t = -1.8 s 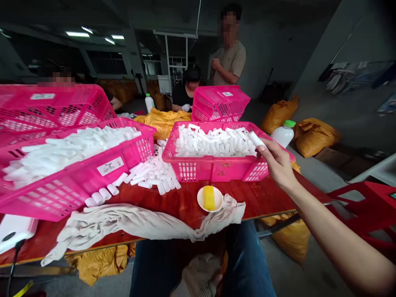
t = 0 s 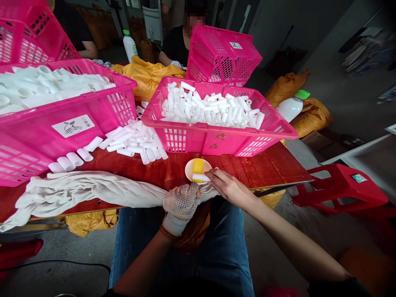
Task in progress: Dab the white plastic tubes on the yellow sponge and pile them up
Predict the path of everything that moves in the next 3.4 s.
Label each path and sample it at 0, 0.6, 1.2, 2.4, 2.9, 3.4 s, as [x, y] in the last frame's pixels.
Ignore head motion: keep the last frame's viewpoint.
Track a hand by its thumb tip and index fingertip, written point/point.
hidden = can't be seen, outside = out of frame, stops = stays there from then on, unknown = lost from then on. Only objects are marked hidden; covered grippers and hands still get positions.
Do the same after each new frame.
white plastic tube: [202, 177] [203, 178] [203, 179] hidden hidden [164, 171]
short white plastic cap tube: [85, 154] [85, 154] [85, 154] hidden hidden [130, 180]

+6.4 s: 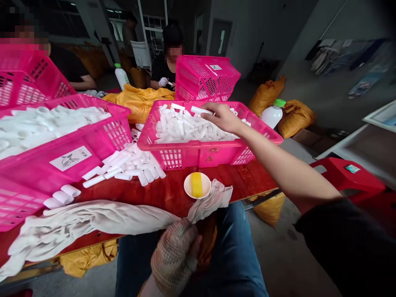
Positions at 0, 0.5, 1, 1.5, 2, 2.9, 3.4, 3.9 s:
white plastic tube: [201, 111] [205, 171] [202, 176] [202, 175] [201, 176] [214, 173] [206, 189] [195, 212]
short white plastic cap tube: [52, 203] [52, 203] [52, 203] [52, 203] [52, 203] [52, 203] [72, 206] [94, 210]
left hand: [198, 237]/[198, 230] [199, 201]/[195, 201] [198, 200]/[195, 200] [196, 201]/[194, 201] [196, 201]/[194, 201] [155, 206]/[157, 204] [27, 228]/[51, 210] [80, 223]/[87, 218]
right hand: [202, 118]/[200, 115] [210, 174]/[202, 167] [208, 179]/[200, 174] [207, 179]/[200, 174] [206, 180]/[199, 176] [219, 184]/[214, 176] unknown

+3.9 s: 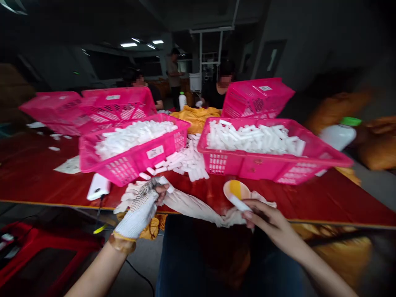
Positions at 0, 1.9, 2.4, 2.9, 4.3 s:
white plastic tube: [239, 205] [228, 244] hidden hidden hidden
left hand: [165, 186]/[166, 186] [227, 258]/[232, 245] [238, 229]/[238, 220] [225, 203]/[227, 203] [236, 202]/[233, 203]
right hand: [248, 215]/[242, 206] [268, 195]/[264, 194] [258, 124]/[257, 124] unknown

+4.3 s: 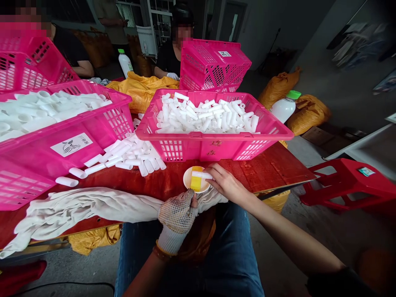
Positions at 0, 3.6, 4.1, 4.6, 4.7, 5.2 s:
white plastic tube: hidden hidden hidden [216, 109] [213, 145] [202, 168]
right hand: [207, 180]/[199, 171] [170, 287]/[167, 267] [206, 121]/[197, 119] [219, 114]/[215, 113] [219, 142]/[209, 138] [207, 171]/[200, 165]

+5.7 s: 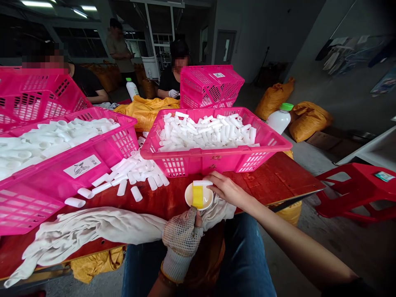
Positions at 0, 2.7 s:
white plastic tube: [203, 183] [201, 221]
left hand: [197, 213]/[195, 211] [167, 226]/[167, 219]
right hand: [208, 186]/[201, 181] [215, 230]/[200, 214]

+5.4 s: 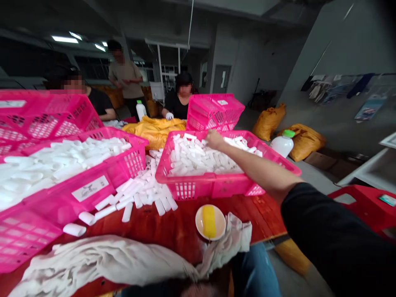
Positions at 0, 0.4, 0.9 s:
white plastic tube: [205, 143] [240, 195] [221, 217]
left hand: outside/[224, 276] [216, 245]/[211, 243] [214, 242]/[209, 242]
right hand: [199, 135]/[206, 141] [233, 188]/[239, 195] [227, 224]/[218, 214]

